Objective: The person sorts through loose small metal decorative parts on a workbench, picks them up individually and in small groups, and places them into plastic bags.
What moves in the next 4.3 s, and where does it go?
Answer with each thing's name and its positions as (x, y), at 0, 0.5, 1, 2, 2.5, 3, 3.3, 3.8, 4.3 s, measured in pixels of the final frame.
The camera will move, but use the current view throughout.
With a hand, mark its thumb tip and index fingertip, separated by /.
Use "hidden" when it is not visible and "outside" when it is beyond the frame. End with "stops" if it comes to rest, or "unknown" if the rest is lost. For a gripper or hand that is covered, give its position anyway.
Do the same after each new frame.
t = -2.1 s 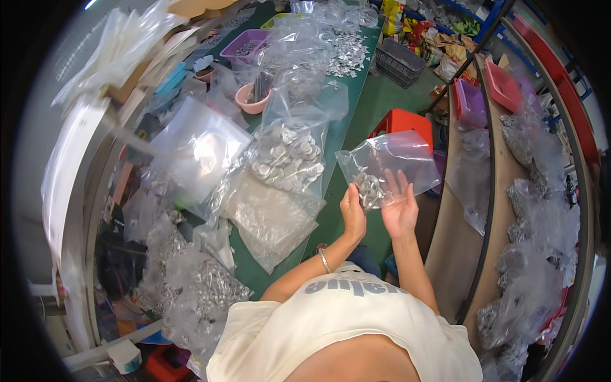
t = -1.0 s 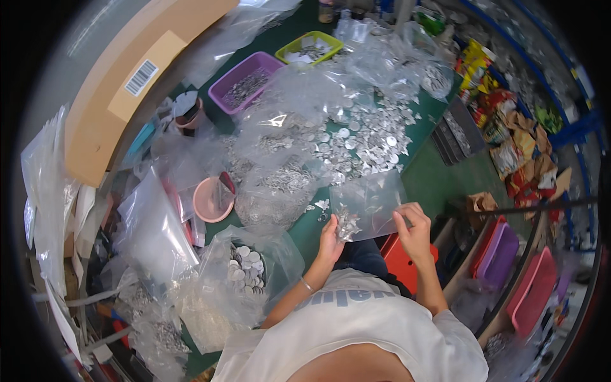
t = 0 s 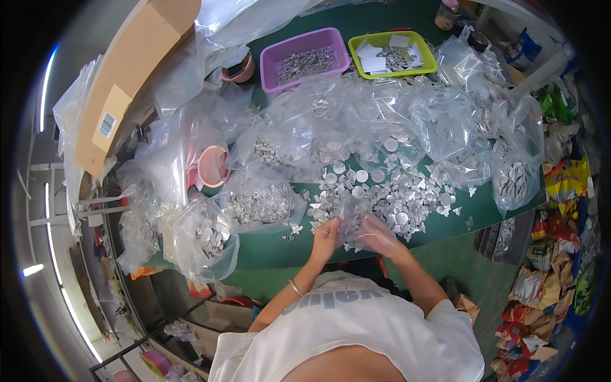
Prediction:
small clear plastic bag: (361, 223) (347, 206) (344, 205) (347, 211) (351, 198) stops
handful of small silver metal parts: (351, 225) (349, 208) (352, 211) (383, 194) (393, 176) (352, 141) (343, 96) hidden hidden
large clear plastic bag of metal parts: (323, 113) (323, 113) (323, 113) (323, 113) (316, 110) (307, 109) (304, 114) (313, 118) (313, 115)
left hand: (336, 220)/(341, 228) (322, 200)/(336, 203) (315, 199)/(331, 197) (325, 218)/(322, 227) (308, 138)/(315, 150) (287, 136)/(293, 150) (274, 138)/(280, 157) (264, 132)/(273, 158) (259, 138)/(266, 162)
right hand: (366, 221)/(354, 214) (363, 192)/(353, 193) (362, 207)/(353, 193) (376, 204)/(377, 190) (386, 187)/(386, 167) (347, 155)/(344, 134) (326, 100)/(331, 89) (338, 131)/(325, 124) (324, 91)/(324, 85)

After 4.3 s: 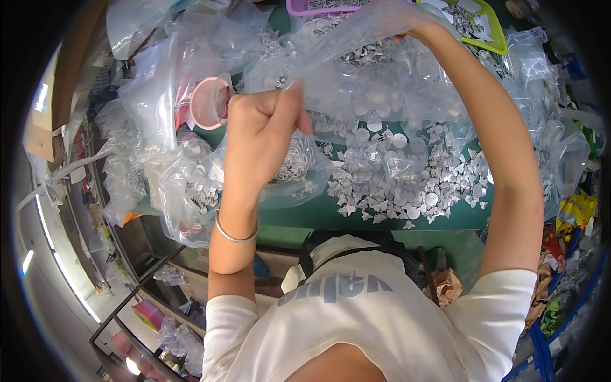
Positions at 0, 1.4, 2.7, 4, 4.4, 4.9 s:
large clear plastic bag of metal parts: (355, 55) (362, 56) (342, 55) (369, 97) stops
left hand: (297, 85)/(302, 123) (308, 90)/(314, 125) (330, 95)/(333, 121) (421, 210)/(416, 210) (409, 226)/(395, 226) (410, 227)/(397, 228)
right hand: (377, 29)/(377, 22) (338, 61)/(333, 43) (393, 60)/(392, 57) (441, 224)/(438, 204) (439, 225)/(444, 194) (430, 228)/(442, 209)

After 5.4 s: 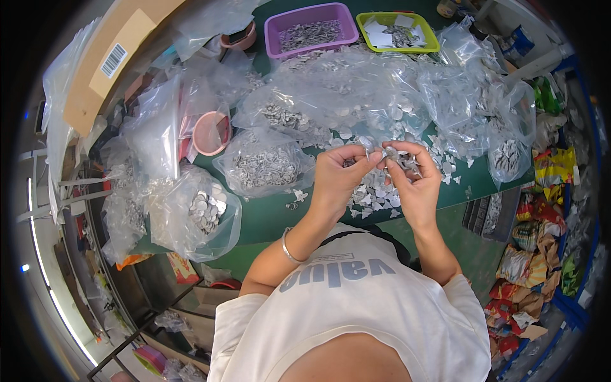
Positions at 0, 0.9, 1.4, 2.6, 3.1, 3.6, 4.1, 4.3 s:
handful of small silver metal parts: (405, 160) (397, 158) (392, 163) (401, 167) (387, 168) (389, 137) (354, 101) (332, 81)
left hand: (378, 157)/(372, 170) (377, 160)/(362, 166) (372, 153)/(369, 163) (364, 158)/(375, 157) (371, 162)/(373, 173) (342, 122)/(335, 102) (311, 75)/(298, 82) (323, 63)/(307, 73)
right hand: (390, 162)/(393, 145) (384, 160)/(387, 143) (380, 166)/(384, 148) (390, 162)/(392, 153) (379, 161)/(380, 158) (376, 132)/(378, 128) (347, 89)/(347, 88) (327, 66)/(325, 62)

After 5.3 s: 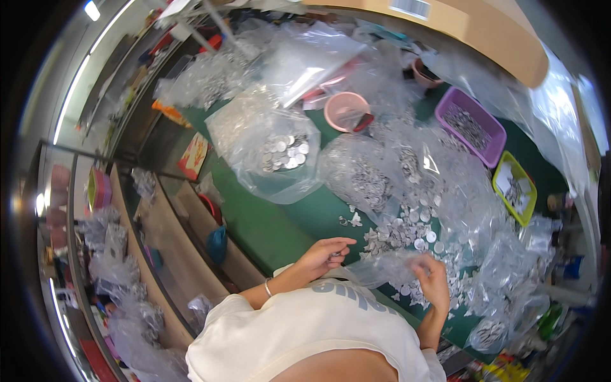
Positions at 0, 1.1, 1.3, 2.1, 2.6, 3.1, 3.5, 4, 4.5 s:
small clear plastic bag: (384, 268) (238, 141) hidden hidden hidden hidden hidden hidden hidden
few small metal ring pieces: (338, 253) (236, 183) (242, 188) (337, 222) (323, 236) (273, 224) (243, 219) (224, 223) (210, 220)
left hand: (345, 242)/(353, 241) (226, 174)/(240, 165) (226, 174)/(245, 161) (307, 218)/(328, 211) (321, 225)/(325, 225) (271, 218)/(272, 221) (232, 220)/(235, 208) (219, 218)/(222, 211) (206, 218)/(205, 209)
right hand: (416, 262)/(417, 260) (255, 128)/(252, 121) (256, 174)/(251, 163) (343, 210)/(331, 214) (324, 222)/(320, 224) (270, 227)/(266, 218) (244, 219)/(238, 211) (223, 222)/(217, 217) (212, 223)/(203, 215)

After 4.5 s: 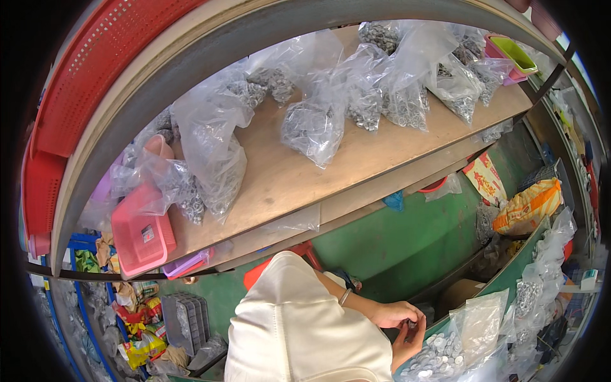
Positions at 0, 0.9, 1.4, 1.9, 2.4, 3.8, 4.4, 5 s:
few small metal ring pieces: (411, 326) outside outside outside outside hidden hidden hidden
left hand: (416, 321)/(425, 323) outside outside outside (313, 370)/(319, 367) outside outside outside
right hand: (406, 325)/(421, 317) outside outside outside outside outside outside outside

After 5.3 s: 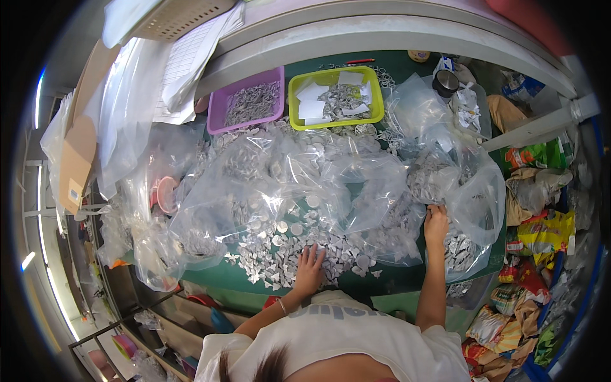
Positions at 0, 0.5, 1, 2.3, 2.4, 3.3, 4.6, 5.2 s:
left hand: (322, 270)/(324, 251) (325, 256)/(322, 242) (319, 224)/(322, 216) (338, 93)/(337, 87) (338, 94)/(337, 88) (324, 94)/(319, 86) (319, 109)/(317, 99) (308, 107)/(306, 98)

